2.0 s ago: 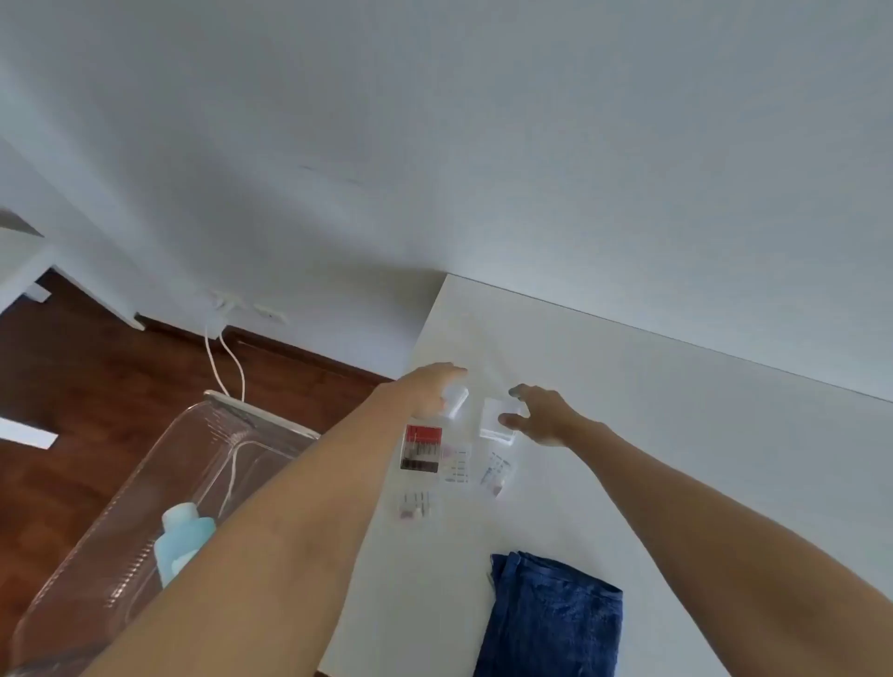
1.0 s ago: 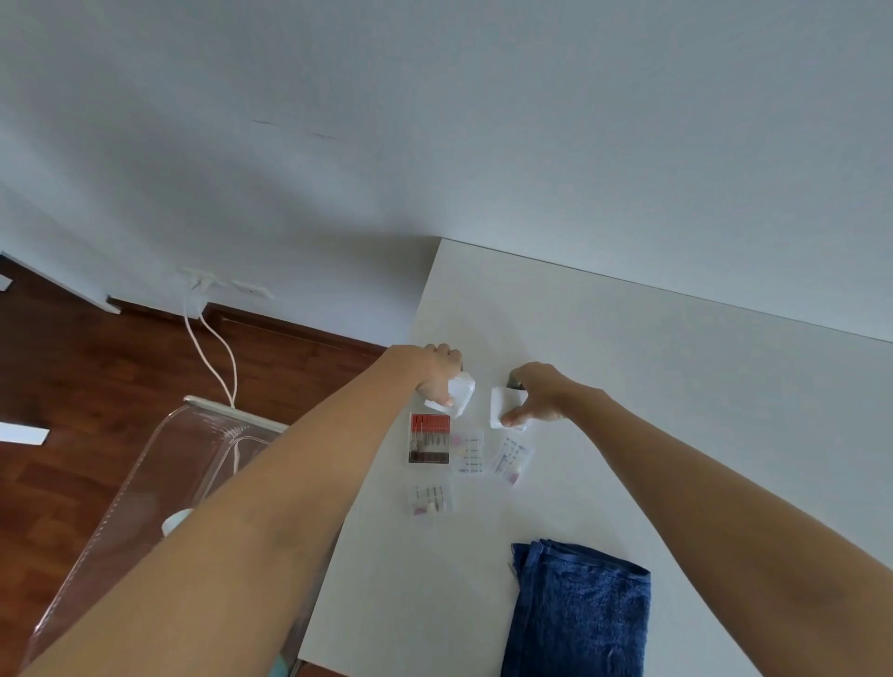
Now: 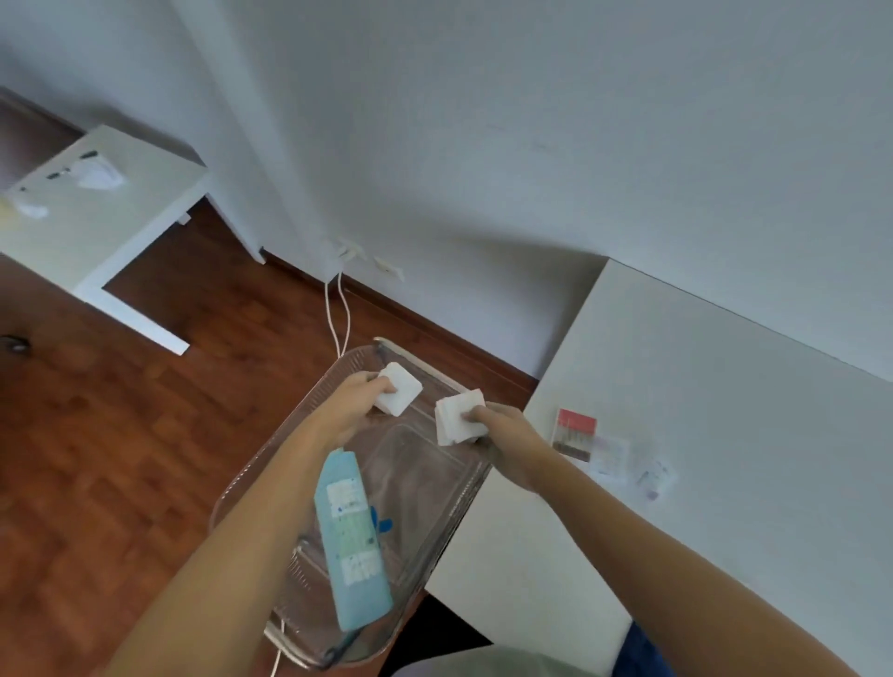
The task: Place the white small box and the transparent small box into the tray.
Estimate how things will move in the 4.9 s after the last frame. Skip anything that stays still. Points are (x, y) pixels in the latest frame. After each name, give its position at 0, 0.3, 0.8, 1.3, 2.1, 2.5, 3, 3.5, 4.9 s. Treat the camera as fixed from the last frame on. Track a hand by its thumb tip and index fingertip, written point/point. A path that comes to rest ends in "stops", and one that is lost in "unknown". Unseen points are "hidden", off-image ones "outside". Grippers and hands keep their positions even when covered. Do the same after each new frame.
small white box: (399, 388) (376, 401) (384, 396) (379, 393) stops
small white box: (459, 417) (417, 433) (410, 417) (400, 405) stops
clear box with red label: (573, 434) (573, 434) (573, 434) (573, 434) (573, 434) (573, 434) (579, 435) (462, 417) (423, 431)
small transparent box: (610, 456) (610, 456) (610, 456) (610, 456) (610, 456) (610, 456) (616, 462) (552, 429) (444, 439)
left hand: (391, 389)/(395, 384) (373, 406)/(376, 404) (384, 402)/(379, 406) (375, 399)/(374, 401) (495, 403)/(481, 378) (576, 452)/(584, 396) (579, 454)/(583, 412) (455, 420)/(446, 405) (415, 438)/(411, 442)
right hand: (463, 418)/(456, 414) (415, 433)/(425, 434) (408, 420)/(423, 424) (404, 409)/(406, 417) (539, 464)/(537, 452) (609, 473)/(628, 429) (600, 482)/(626, 443) (536, 442)/(547, 428) (449, 449)/(465, 424)

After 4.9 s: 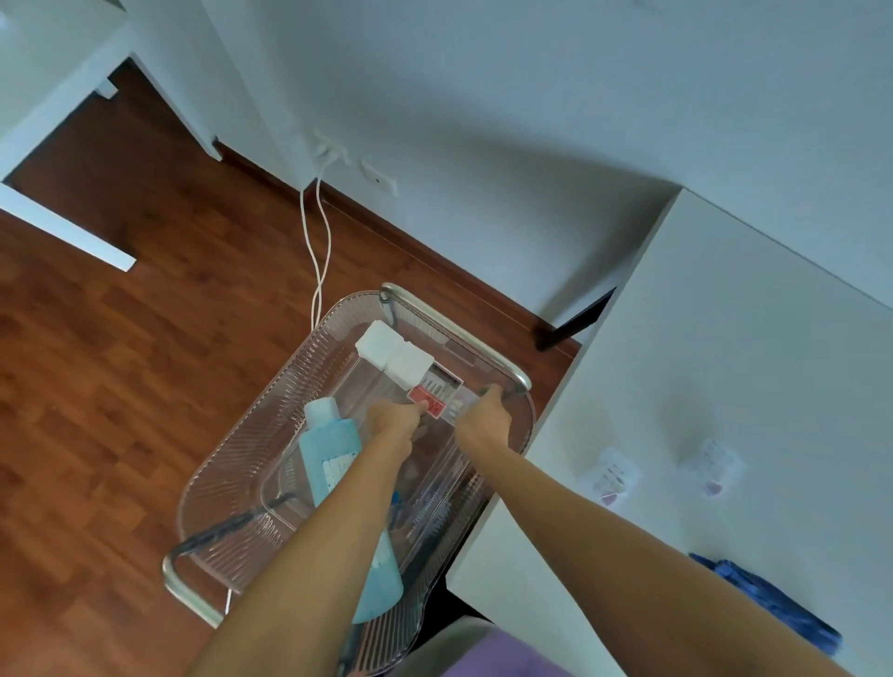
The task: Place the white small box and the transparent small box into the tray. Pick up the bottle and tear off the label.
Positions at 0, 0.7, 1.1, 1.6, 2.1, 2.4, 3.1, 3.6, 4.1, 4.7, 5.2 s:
small transparent box: (611, 477) (611, 477) (617, 483) (522, 446) (430, 403) (435, 397) (439, 387) stops
small transparent box: (714, 468) (714, 468) (720, 475) (592, 442) (466, 421) (463, 412) (463, 405) stops
light blue plastic bottle: (342, 496) (342, 496) (342, 496) (342, 496) (342, 496) (342, 496) (342, 496) (342, 496) (342, 496) (349, 513) (284, 469)
left hand: (427, 404)/(422, 407) (617, 489)/(593, 448) (629, 500)/(609, 457) (539, 459)/(515, 440) (432, 417)/(416, 400) (432, 403)/(416, 393) (426, 395)/(416, 386) (324, 480)/(318, 464) (318, 485)/(320, 482) (323, 478)/(316, 468) (247, 472)/(227, 435)
right hand: (469, 418)/(486, 388) (703, 469)/(712, 444) (702, 487)/(733, 461) (585, 461)/(591, 426) (471, 436)/(480, 421) (474, 429)/(479, 424) (471, 423)/(475, 415) (458, 453)/(458, 439) (381, 473)/(380, 487) (353, 481)/(362, 471) (292, 463)/(292, 429)

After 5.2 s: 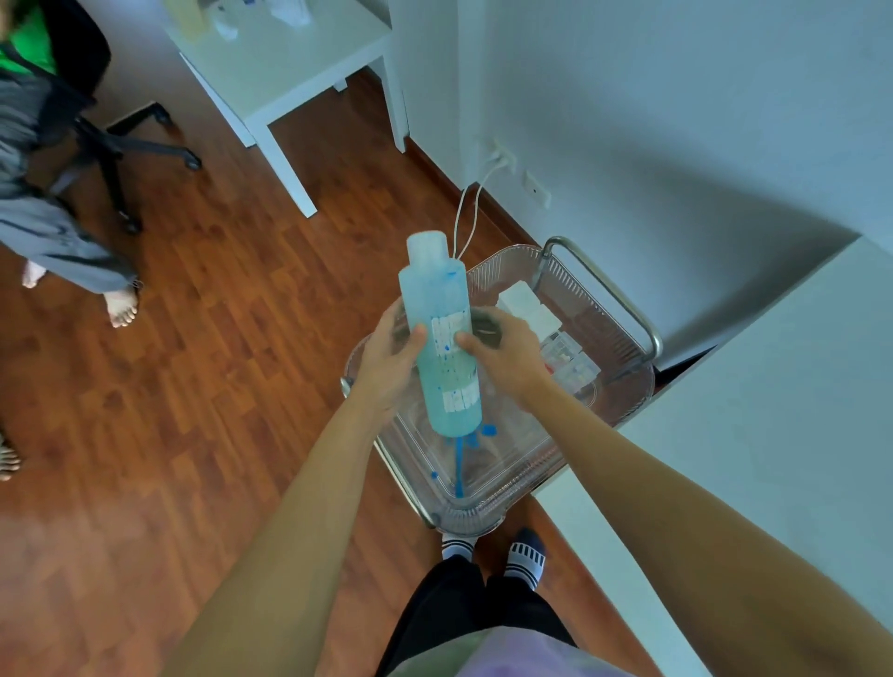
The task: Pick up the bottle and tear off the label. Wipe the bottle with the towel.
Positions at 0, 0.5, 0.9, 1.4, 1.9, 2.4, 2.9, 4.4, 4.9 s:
light blue plastic bottle: (444, 342) (456, 325) (450, 324) (445, 318) (445, 318) (445, 318) (445, 318) (448, 316) (456, 326)
dark blue towel: (850, 640) (850, 640) (850, 640) (850, 640) (850, 640) outside (579, 458) (476, 299) (478, 331)
left hand: (429, 324)/(422, 296) (424, 322)/(432, 295) (407, 323)/(419, 304) (577, 439)/(561, 414) outside/(791, 612) (762, 656)/(757, 621) (523, 385)/(517, 349) (468, 272)/(454, 280) (461, 272)/(459, 275)
right hand: (456, 335)/(459, 315) (472, 350)/(478, 320) (467, 354)/(484, 311) (669, 476)/(702, 426) outside/(871, 630) outside (590, 449)/(607, 428) (491, 294)/(484, 287) (471, 300)/(480, 311)

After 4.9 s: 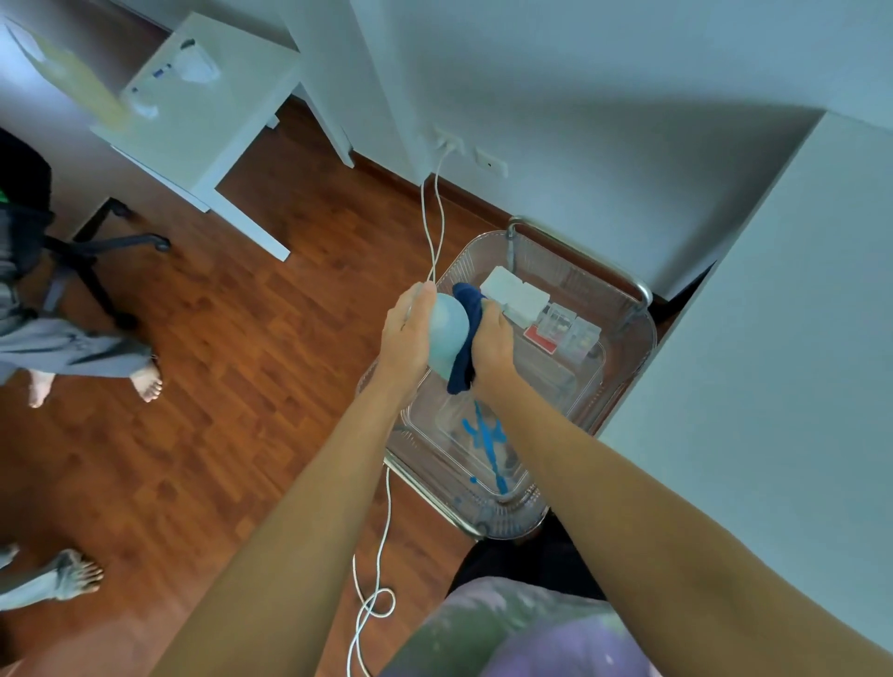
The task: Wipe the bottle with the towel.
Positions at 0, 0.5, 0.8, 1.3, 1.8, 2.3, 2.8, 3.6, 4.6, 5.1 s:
light blue plastic bottle: (446, 332) (441, 333) (433, 327) (436, 329) (430, 329) stops
dark blue towel: (466, 335) (455, 333) (458, 347) (460, 350) (464, 356) (467, 360) (461, 359) (462, 341) (474, 352) (472, 353)
left hand: (430, 286)/(432, 286) (431, 285)/(445, 291) (433, 296)/(418, 269) (446, 325)/(432, 290) (444, 328)/(433, 293) (436, 327)/(432, 291) (448, 322)/(425, 300) (447, 325)/(435, 292) (463, 367)/(423, 299) (447, 367)/(419, 297)
right hand: (451, 306)/(462, 314) (452, 292)/(433, 298) (467, 305)/(451, 316) (469, 301)/(452, 305) (469, 315)/(453, 304) (458, 318)/(445, 309) (466, 320)/(445, 307) (455, 313)/(466, 295) (448, 297)/(449, 292) (440, 299)/(442, 297)

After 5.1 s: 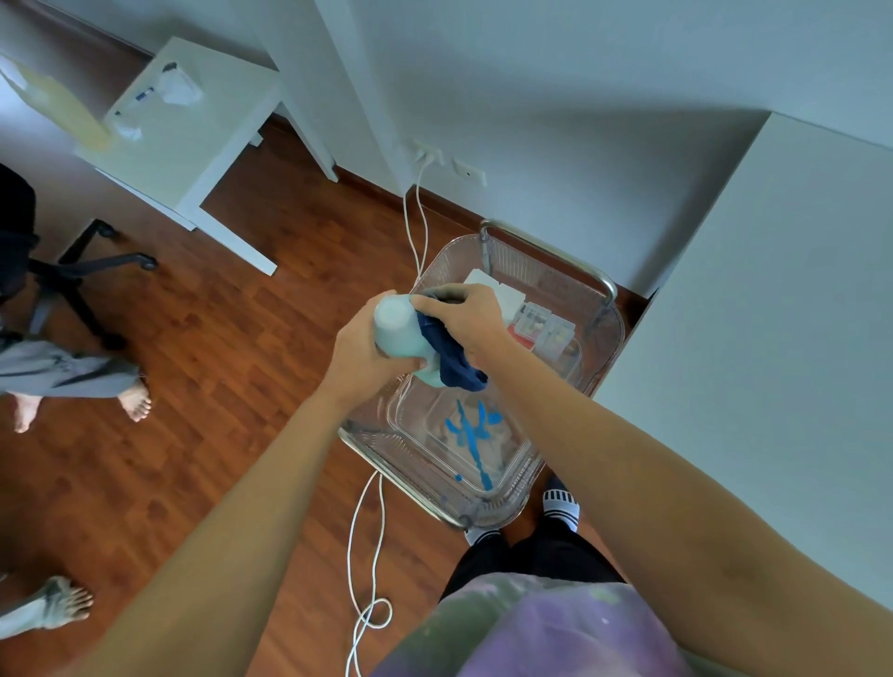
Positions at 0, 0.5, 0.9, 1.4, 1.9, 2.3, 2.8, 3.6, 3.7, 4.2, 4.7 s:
dark blue towel: (448, 349) (453, 348) (448, 350) (446, 350) (446, 355) (444, 354) (445, 375) (442, 349) (443, 348) (443, 352) (455, 365)
left hand: (425, 363)/(396, 298) (427, 374)/(408, 307) (425, 361)/(397, 310) (425, 371)/(407, 305) (419, 370)/(402, 304) (419, 367)/(399, 308) (414, 329)/(400, 291) (411, 330)/(398, 290) (399, 336)/(412, 296) (411, 333)/(416, 285) (411, 341)/(411, 299)
right hand: (415, 298)/(418, 296) (415, 299)/(417, 300) (418, 297)/(422, 298) (413, 297)/(418, 300) (412, 300)/(419, 303) (410, 291)/(414, 301) (436, 324)/(433, 320) (434, 307)/(430, 305) (434, 308)/(432, 306) (435, 309)/(429, 306) (450, 328)/(439, 327)

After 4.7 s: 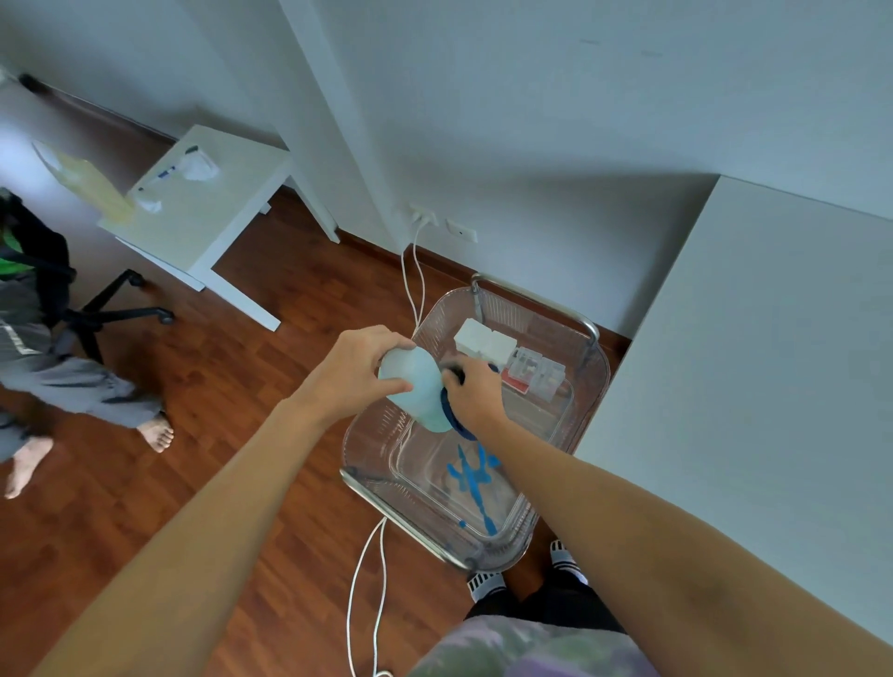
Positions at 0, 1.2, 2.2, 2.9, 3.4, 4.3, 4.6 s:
light blue plastic bottle: (417, 385) (391, 371) (353, 333) (362, 312) (367, 334) (399, 329) (397, 326)
dark blue towel: (453, 405) (420, 368) (483, 378) (485, 344) (493, 397) (498, 413) (533, 343)
left hand: (411, 382)/(411, 344) (390, 337)/(383, 330) (267, 237)/(281, 244) (275, 194)/(250, 212) (309, 222)/(277, 225) (301, 223)/(294, 247) (358, 264)/(340, 261)
right hand: (448, 370)/(437, 370) (416, 341)/(390, 334) (475, 312)/(459, 332) (503, 316)/(476, 309) (468, 298)/(449, 334) (515, 336)/(499, 352) (459, 299)/(443, 286)

